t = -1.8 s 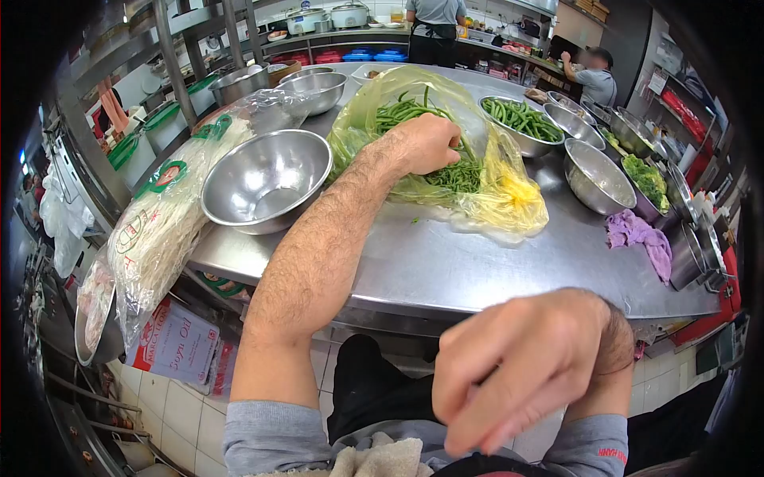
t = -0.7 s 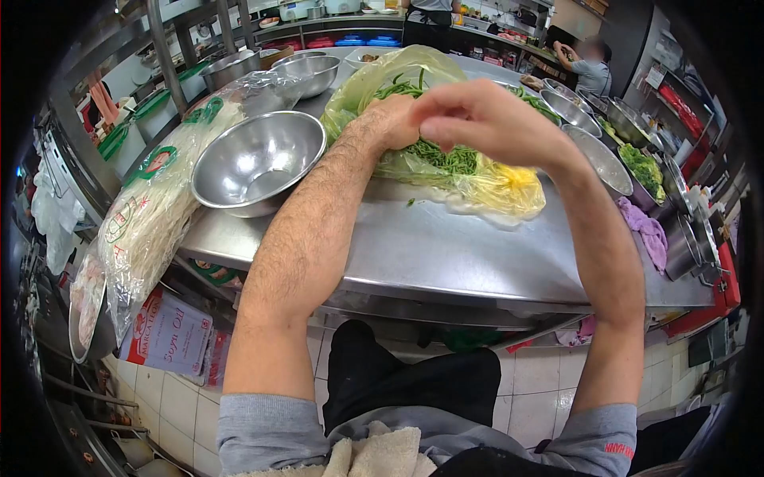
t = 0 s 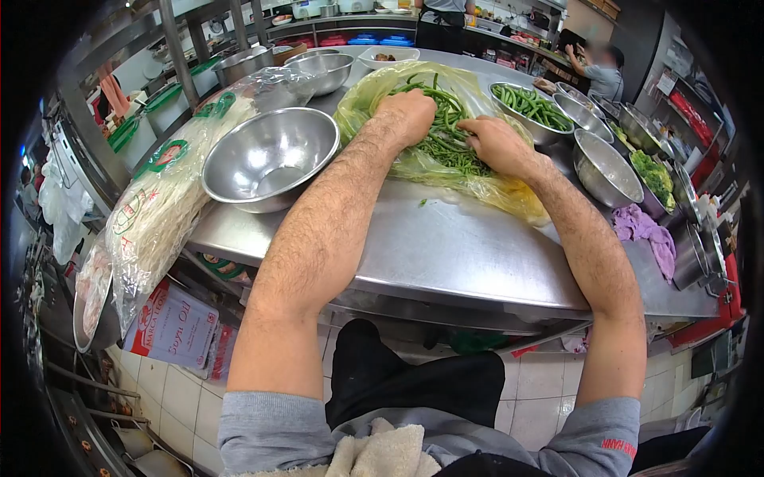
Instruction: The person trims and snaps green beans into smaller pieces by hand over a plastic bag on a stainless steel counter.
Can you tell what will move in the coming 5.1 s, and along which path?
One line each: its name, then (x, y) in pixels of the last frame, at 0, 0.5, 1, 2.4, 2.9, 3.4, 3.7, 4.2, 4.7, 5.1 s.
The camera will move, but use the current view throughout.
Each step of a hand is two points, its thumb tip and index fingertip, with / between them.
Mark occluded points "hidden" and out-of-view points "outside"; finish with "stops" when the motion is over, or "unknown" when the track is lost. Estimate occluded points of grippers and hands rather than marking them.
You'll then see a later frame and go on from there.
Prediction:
yellow plastic bag of green beans: (438, 137) (438, 137) (438, 137) (438, 137) (438, 137) (438, 137) (438, 137) (438, 137) (439, 134) (454, 121)
green bean: hidden (468, 95) (477, 114) (481, 110) (479, 114) (472, 90) (483, 80) (532, 103) hidden hidden
left hand: (412, 123)/(421, 118) (475, 111)/(471, 97) (472, 125)/(468, 117) (473, 117)/(470, 108) (470, 120)/(469, 117) (477, 76)/(466, 74) (466, 60)/(454, 61) (450, 149)/(449, 144) (448, 152)/(448, 147) (500, 166)/(488, 147)
right hand: (477, 139)/(464, 129) (464, 124)/(468, 105) (482, 127)/(483, 123) (486, 114)/(485, 109) (484, 122)/(488, 128) (469, 135)/(471, 119) (494, 100)/(487, 82) (544, 113)/(536, 103) (489, 102)/(485, 84) (292, 204)/(279, 177)

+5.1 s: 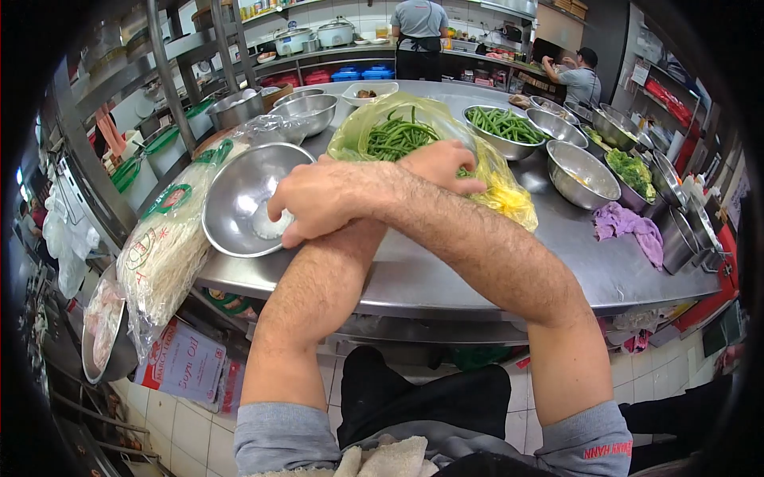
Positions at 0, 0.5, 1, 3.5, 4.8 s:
empty stainless steel bowl: (259, 199) (298, 145) (510, 157) hidden (508, 144)
yellow plastic bag of green beans: (427, 155) (421, 147) (403, 159) (410, 177) (401, 164)
left hand: (476, 189)/(464, 173) (466, 206)/(466, 194) (430, 182)/(427, 173) (424, 85)/(419, 91) (423, 86)/(424, 83)
right hand: (294, 241)/(281, 217) (345, 188)/(342, 177) (529, 185)/(526, 157) (476, 138)/(476, 142) (460, 139)/(459, 135)

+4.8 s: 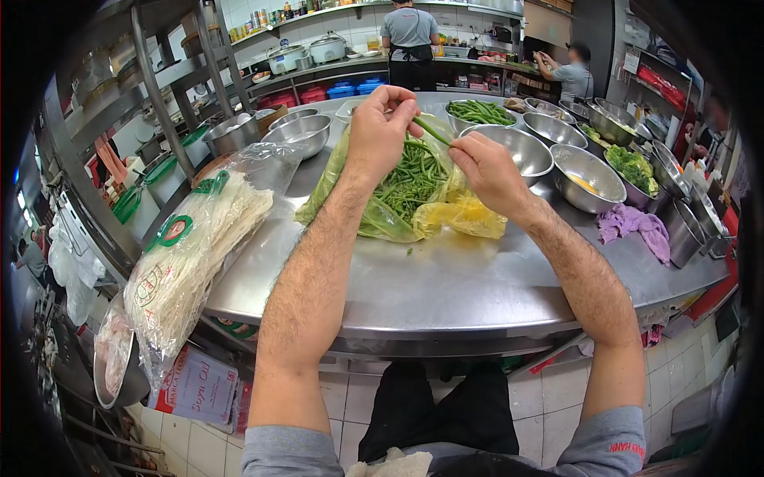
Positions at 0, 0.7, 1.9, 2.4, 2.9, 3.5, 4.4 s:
green bean: (432, 130) (458, 144) (504, 118) hidden hidden hidden hidden
green bean: hidden hidden hidden hidden (443, 152) (434, 159) (420, 138)
left hand: (411, 103)/(412, 100) (453, 142)/(451, 142) (401, 168)/(393, 157) (400, 159)/(399, 154) (432, 156)/(432, 149) (431, 168)/(429, 163) (406, 109)/(398, 104)
right hand: (453, 155)/(453, 150) (458, 152)/(454, 159) (503, 138)/(501, 129) (460, 170)/(454, 154) (451, 159)/(450, 155) (444, 170)/(442, 166) (438, 156)/(442, 167)

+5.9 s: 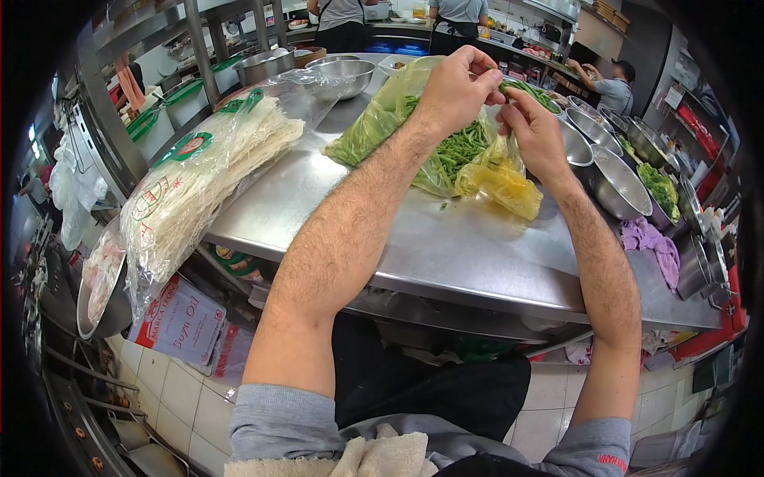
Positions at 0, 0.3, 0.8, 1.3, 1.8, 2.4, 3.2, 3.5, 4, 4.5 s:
green bean: (503, 92) (558, 99) hidden hidden hidden hidden hidden hidden hidden hidden
green bean: hidden hidden hidden (498, 104) (505, 88) (502, 116) (495, 99) (505, 105) (506, 109) (501, 118)
left hand: (498, 74)/(490, 69) (442, 118)/(440, 106) (415, 107)/(423, 99) (499, 91)/(502, 79) (497, 97)/(492, 91) (497, 119)/(497, 114) (495, 78)/(478, 74) (500, 105)/(494, 99) (502, 112)/(499, 106) (500, 119)/(496, 115)
right hand: (501, 110)/(502, 90) (560, 103)/(562, 89) (506, 123)/(503, 116) (497, 118)/(495, 108) (508, 105)/(504, 95) (508, 121)/(509, 119) (498, 114)/(493, 120) (507, 111)/(504, 108) (512, 114)/(508, 110) (507, 122)/(505, 124)

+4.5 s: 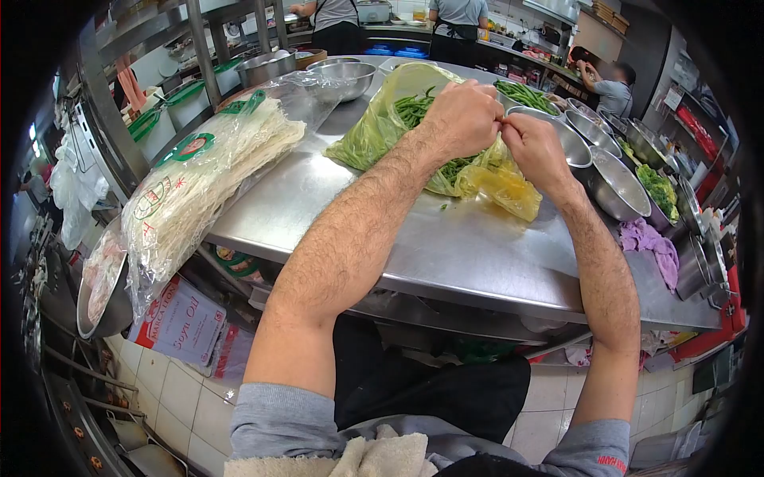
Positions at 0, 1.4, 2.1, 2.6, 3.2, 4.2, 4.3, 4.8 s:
green bean: hidden hidden hidden hidden (492, 103) (502, 110) (487, 114) (496, 119)
left hand: (499, 122)/(496, 117) (428, 126)/(430, 117) (410, 128)/(410, 120) (428, 108)/(427, 101) (498, 121)/(493, 96) (503, 92)/(495, 89) (495, 80)/(486, 79) (494, 84)/(492, 75)
right hand: (507, 124)/(504, 126) (522, 128)/(521, 122) (483, 155)/(479, 145) (485, 150)/(483, 139) (503, 126)/(500, 115) (508, 125)/(502, 119) (504, 130)/(496, 115) (513, 122)/(508, 116)

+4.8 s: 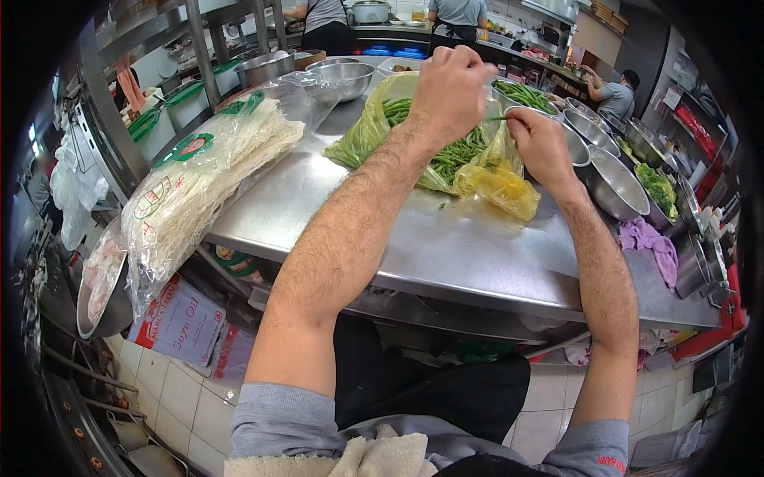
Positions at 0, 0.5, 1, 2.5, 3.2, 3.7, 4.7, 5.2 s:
green bean: (494, 118) (501, 119) (509, 108) hidden hidden hidden hidden hidden
green bean: hidden hidden hidden (481, 111) (470, 132) (472, 126) (501, 109) (507, 99)
left hand: (492, 83)/(490, 74) (495, 121)/(492, 120) (513, 95)/(509, 93) (490, 109)/(484, 99) (433, 170)/(432, 158) (466, 131)/(465, 120) (500, 102)/(489, 103) (503, 98)/(500, 107)
right hand: (511, 121)/(506, 115) (506, 123)/(504, 122) (500, 122)/(493, 125) (480, 117)/(478, 119) (476, 143)/(473, 140) (485, 133)/(482, 133) (508, 104)/(498, 111) (510, 103)/(503, 108)

